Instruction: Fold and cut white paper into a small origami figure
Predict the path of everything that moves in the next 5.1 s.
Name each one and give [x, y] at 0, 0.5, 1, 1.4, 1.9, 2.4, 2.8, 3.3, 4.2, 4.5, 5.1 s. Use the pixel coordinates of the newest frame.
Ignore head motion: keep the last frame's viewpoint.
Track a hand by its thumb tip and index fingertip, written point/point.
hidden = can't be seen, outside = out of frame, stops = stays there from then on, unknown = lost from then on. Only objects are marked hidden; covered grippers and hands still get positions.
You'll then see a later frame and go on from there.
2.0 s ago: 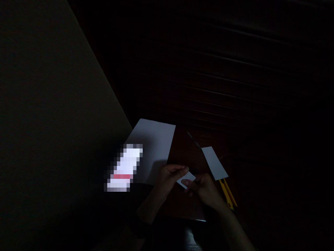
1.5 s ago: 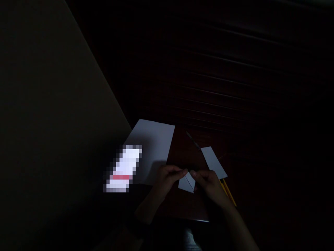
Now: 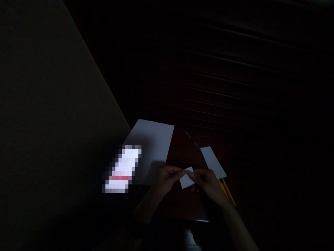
left hand: [185, 171]/[186, 173] [187, 173]/[187, 175] [186, 172]/[187, 177] [185, 170]/[185, 172] [186, 170]/[186, 174] [185, 173]/[186, 173] [185, 171]/[186, 169] [185, 168]/[185, 166] [188, 175]/[185, 168] [186, 175]/[181, 169] [187, 179]/[183, 170]
right hand: [191, 174]/[188, 179] [194, 170]/[191, 171] [193, 170]/[192, 174] [195, 168]/[192, 173] [195, 172]/[192, 172] [195, 176]/[191, 171] [194, 174]/[190, 168] [189, 180]/[187, 169] [192, 176]/[191, 172] [192, 177]/[190, 173] [195, 174]/[192, 172]

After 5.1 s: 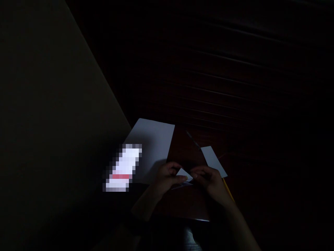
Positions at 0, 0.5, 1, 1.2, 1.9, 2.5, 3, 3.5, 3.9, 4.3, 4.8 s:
small folded white origami paper: [184, 177] [184, 177] [183, 183] [184, 183] [186, 183] [188, 179] [186, 178] [186, 179] [187, 181] [184, 184] [185, 178]
left hand: [188, 179]/[183, 170] [185, 170]/[185, 169] [185, 171]/[187, 173] [186, 173]/[189, 174] [186, 180]/[190, 173] [187, 175]/[189, 168] [188, 176]/[187, 168] [188, 179]/[188, 170] [186, 173]/[188, 167] [185, 174]/[187, 167] [185, 170]/[187, 166]
right hand: [195, 174]/[192, 172] [196, 173]/[194, 170] [194, 183]/[189, 177] [194, 182]/[189, 178] [192, 182]/[188, 179] [192, 171]/[192, 171] [192, 171]/[190, 172] [193, 173]/[190, 175] [193, 175]/[193, 175] [191, 184]/[189, 182] [191, 171]/[189, 172]

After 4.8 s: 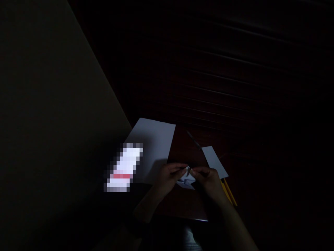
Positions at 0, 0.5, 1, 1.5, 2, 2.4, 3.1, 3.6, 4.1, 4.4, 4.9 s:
small folded white origami paper: [186, 178] [187, 175] [187, 176] [189, 178] [189, 178] [188, 179] [187, 181] [187, 181] [189, 173] stops
left hand: [186, 170]/[188, 166] [190, 176]/[189, 165] [190, 176]/[189, 166] [191, 179]/[192, 168] [192, 180]/[191, 167] [192, 180]/[191, 173] [192, 182]/[190, 171] [192, 181]/[188, 166] [187, 170]/[187, 166] [191, 175]/[187, 164] [192, 173]/[189, 163]
right hand: [193, 171]/[190, 172] [193, 168]/[192, 167] [193, 170]/[193, 167] [193, 172]/[195, 170] [194, 173]/[199, 173] [194, 174]/[200, 174] [193, 175]/[200, 174] [192, 172]/[191, 172] [198, 167]/[197, 168] [196, 168]/[195, 164] [195, 173]/[197, 166]

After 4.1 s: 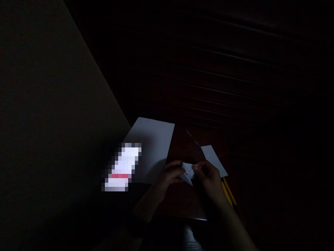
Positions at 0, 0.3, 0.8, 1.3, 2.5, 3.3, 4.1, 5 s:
right hand: [197, 166]/[196, 167] [195, 167]/[194, 163] [194, 172]/[197, 165] [195, 171]/[195, 161] [192, 172]/[192, 163] [190, 174]/[190, 174] [190, 172]/[192, 171] [189, 173]/[188, 169]

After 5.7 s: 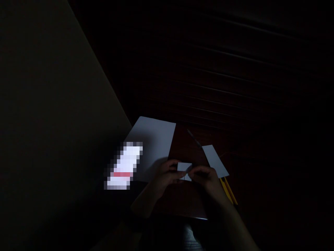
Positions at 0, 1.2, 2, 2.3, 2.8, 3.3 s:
small folded white origami paper: [185, 172] [184, 171] [190, 162] [189, 162] [189, 162] [193, 171]
left hand: [186, 172]/[184, 164] [187, 170]/[184, 165] [189, 170]/[188, 169] [190, 170]/[191, 168] [192, 172]/[192, 170] [194, 184]/[194, 181]
right hand: [193, 174]/[190, 175] [192, 172]/[190, 174] [194, 168]/[195, 168] [193, 168]/[193, 168] [194, 170]/[196, 168] [195, 175]/[196, 161]

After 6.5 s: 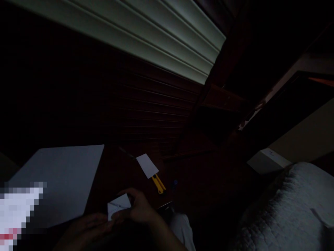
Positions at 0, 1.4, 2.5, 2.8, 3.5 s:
small folded white origami paper: [118, 206] [108, 217] [109, 218] [103, 212] [103, 214]
right hand: [113, 224]/[119, 197] [104, 226]/[110, 206] [106, 231]/[109, 207] [101, 229]/[111, 199] [102, 228]/[106, 208]

